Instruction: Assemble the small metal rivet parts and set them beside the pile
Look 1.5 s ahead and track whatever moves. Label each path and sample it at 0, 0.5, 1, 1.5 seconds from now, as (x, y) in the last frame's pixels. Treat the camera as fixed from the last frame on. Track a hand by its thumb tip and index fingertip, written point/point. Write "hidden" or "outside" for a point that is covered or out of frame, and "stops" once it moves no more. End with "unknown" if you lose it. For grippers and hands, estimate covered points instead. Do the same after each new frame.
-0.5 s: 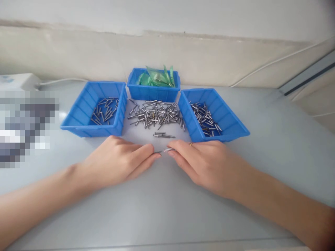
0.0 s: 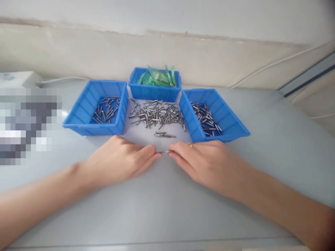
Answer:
left hand: (155, 157)/(139, 162) (155, 155)/(140, 159) (155, 156)/(144, 160) (157, 158)/(162, 150)
right hand: (176, 154)/(175, 155) (173, 154)/(176, 159) (174, 154)/(176, 157) (174, 154)/(180, 162)

